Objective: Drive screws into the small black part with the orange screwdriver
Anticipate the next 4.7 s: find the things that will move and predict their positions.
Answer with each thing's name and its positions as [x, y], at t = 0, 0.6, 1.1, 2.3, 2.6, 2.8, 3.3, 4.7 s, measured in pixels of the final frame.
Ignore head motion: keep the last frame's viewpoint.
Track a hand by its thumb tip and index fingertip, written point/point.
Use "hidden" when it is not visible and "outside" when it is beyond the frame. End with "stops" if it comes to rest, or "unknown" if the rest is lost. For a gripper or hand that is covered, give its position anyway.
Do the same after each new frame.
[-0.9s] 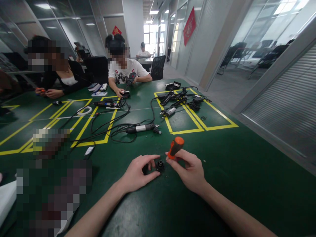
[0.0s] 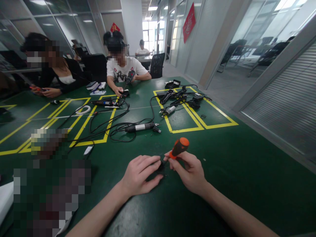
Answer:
right hand: [169, 158]/[165, 161] [167, 159]/[168, 164] [168, 158]/[169, 166] [167, 157]/[166, 162] [168, 156]/[166, 158] [167, 160]/[169, 164] [168, 160]/[168, 167] [169, 156]/[166, 160]

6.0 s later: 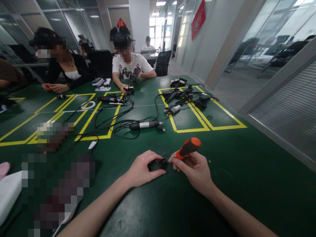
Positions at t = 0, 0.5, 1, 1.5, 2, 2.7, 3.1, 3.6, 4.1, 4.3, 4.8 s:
left hand: [164, 172]/[164, 163] [164, 172]/[158, 169] [164, 174]/[156, 172] [163, 176]/[158, 172] [161, 172]/[162, 170] [162, 173]/[164, 164] stops
right hand: [170, 159]/[172, 160] [171, 158]/[171, 157] [170, 159]/[171, 162] [171, 159]/[175, 167] [172, 160]/[172, 160] [171, 159]/[174, 168] [170, 162]/[171, 160] [169, 162]/[172, 162] [172, 159]/[174, 163] [174, 156]/[172, 160] [171, 158]/[172, 160]

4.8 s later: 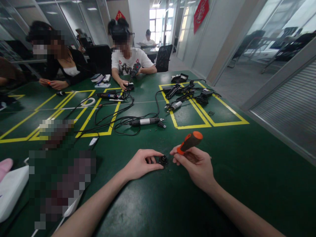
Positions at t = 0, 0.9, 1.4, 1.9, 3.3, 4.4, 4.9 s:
right hand: [172, 154]/[173, 156] [171, 156]/[173, 155] [171, 157]/[173, 159] [171, 155]/[175, 160] [170, 158]/[172, 158] [171, 156]/[172, 160] [172, 157]/[172, 163]

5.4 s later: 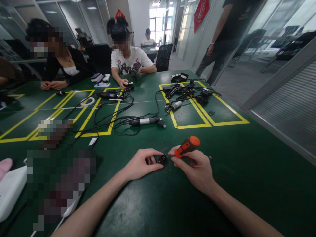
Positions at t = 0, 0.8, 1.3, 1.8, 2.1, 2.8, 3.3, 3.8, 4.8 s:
orange and black screwdriver: [183, 149] [181, 147] [183, 150] [185, 151] [180, 148] [179, 151] [177, 146] [180, 146] [184, 150]
right hand: [172, 156]/[175, 165] [173, 156]/[172, 161] [172, 156]/[175, 165] [170, 157]/[172, 159] [171, 156]/[173, 165] [169, 157]/[172, 162] [171, 155]/[173, 164] [172, 157]/[173, 163] [172, 157]/[175, 167]

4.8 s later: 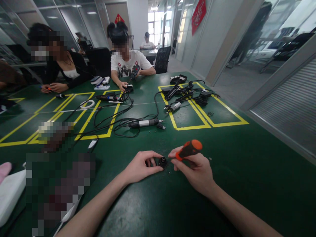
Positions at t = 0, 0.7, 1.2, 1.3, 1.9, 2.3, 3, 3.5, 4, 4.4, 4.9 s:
orange and black screwdriver: [184, 152] [184, 153] [192, 141] [185, 140] [188, 146] [185, 150] [181, 152] [183, 144] [173, 149] [161, 159] [162, 155]
small black part: [161, 162] [162, 162] [162, 162] [162, 162] [162, 162] [162, 162] [162, 162] [162, 163] [158, 160] [159, 168] [160, 166]
left hand: [163, 170]/[164, 160] [163, 170]/[164, 161] [163, 170]/[164, 161] [163, 170]/[164, 161] [163, 170]/[164, 161] [163, 170]/[164, 161] [164, 170]/[167, 161] [166, 174]/[168, 158] [162, 163]/[158, 167] [164, 167]/[156, 173] [166, 172]/[158, 173]
right hand: [172, 159]/[174, 169] [170, 159]/[169, 148] [174, 150]/[170, 148] [174, 150]/[170, 146] [176, 153]/[173, 153] [173, 156]/[170, 158] [173, 159]/[173, 163] [173, 155]/[171, 160] [171, 157]/[175, 164] [165, 163]/[167, 171] [167, 161]/[169, 169]

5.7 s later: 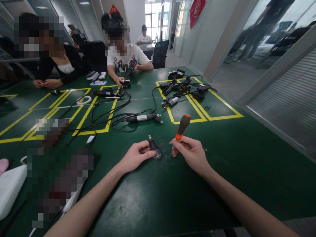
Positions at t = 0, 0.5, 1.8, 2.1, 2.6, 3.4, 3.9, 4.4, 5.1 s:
orange and black screwdriver: [180, 132] [191, 130] [199, 134] [202, 150] [188, 153] [182, 147] [178, 145] [175, 140] [174, 141]
small black part: [155, 149] [153, 148] [156, 153] [157, 154] [159, 154] stops
left hand: [158, 153]/[157, 151] [156, 148]/[156, 151] [161, 159]/[157, 154] [161, 163]/[160, 149] stops
right hand: [171, 141]/[170, 147] [178, 139]/[174, 140] [181, 136]/[178, 141] [182, 148]/[179, 157] [170, 154]/[172, 162] [167, 151]/[164, 156] [164, 151]/[167, 155] [166, 148]/[164, 152] [168, 149]/[164, 154]

